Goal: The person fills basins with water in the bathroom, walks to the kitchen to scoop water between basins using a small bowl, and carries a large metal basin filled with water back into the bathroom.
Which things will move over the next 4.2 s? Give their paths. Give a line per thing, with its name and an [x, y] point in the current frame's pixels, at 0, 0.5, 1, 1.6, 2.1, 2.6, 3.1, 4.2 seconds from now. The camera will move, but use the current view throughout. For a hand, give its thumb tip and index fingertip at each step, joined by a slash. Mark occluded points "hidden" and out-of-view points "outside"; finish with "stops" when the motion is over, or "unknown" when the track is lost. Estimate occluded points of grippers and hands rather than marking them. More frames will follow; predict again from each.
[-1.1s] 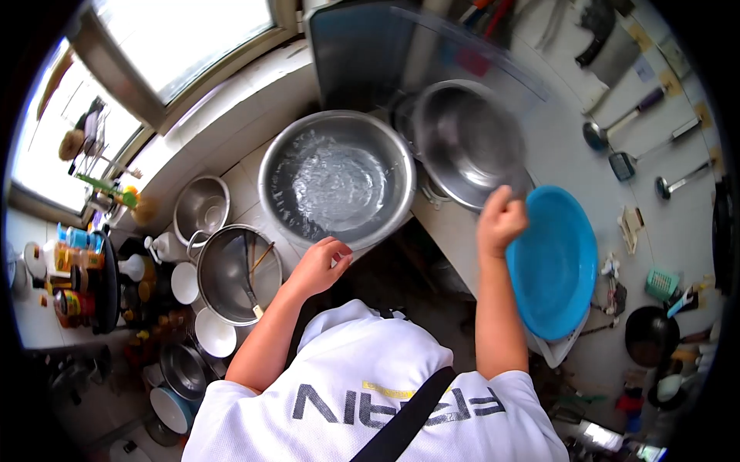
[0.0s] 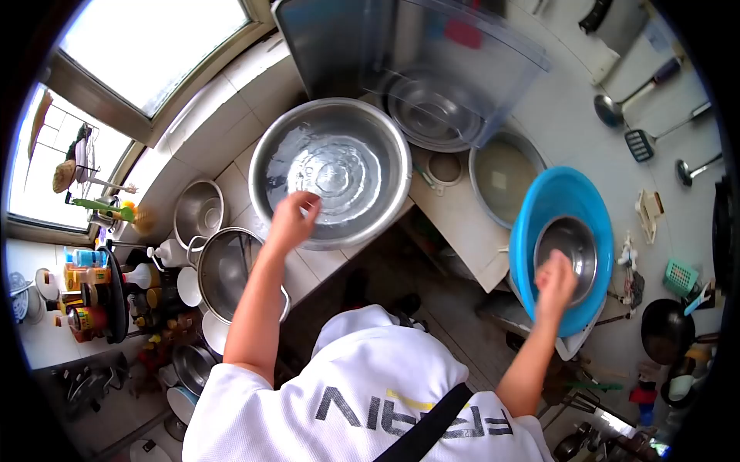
large metal basin: [331, 173] [329, 171] [344, 188] [421, 307] [484, 426] outside outside [618, 460]
left hand: [318, 204]/[317, 201] [260, 147]/[258, 158] [275, 144]/[272, 160] [376, 230]/[357, 237] [508, 368]/[489, 362] [571, 445]/[565, 441] outside/[590, 461] [636, 443]/[633, 440]
right hand: [558, 252]/[548, 262] [408, 175]/[399, 179] [427, 212]/[414, 222] [471, 357]/[455, 361] outside outside outside outside

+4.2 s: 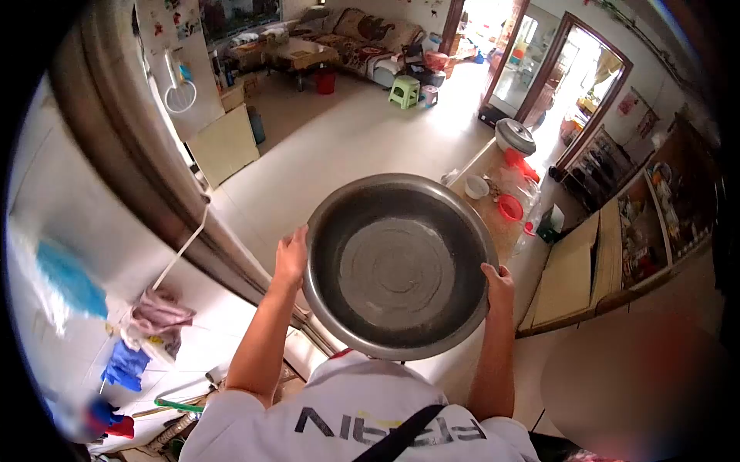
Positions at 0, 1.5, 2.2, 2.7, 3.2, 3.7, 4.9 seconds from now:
large metal basin: [399, 266] [204, 110] [117, 154] [78, 193] [52, 230] [40, 266] hidden
left hand: [301, 229]/[305, 237] [170, 135]/[177, 141] [99, 182]/[103, 189] [69, 221]/[73, 223] [44, 255]/[48, 256] [37, 292]/[39, 292] unknown
right hand: [484, 269]/[486, 271] [228, 83]/[230, 85] [127, 128]/[130, 128] [81, 173]/[83, 171] [56, 209]/[57, 208] [38, 249]/[40, 247] unknown

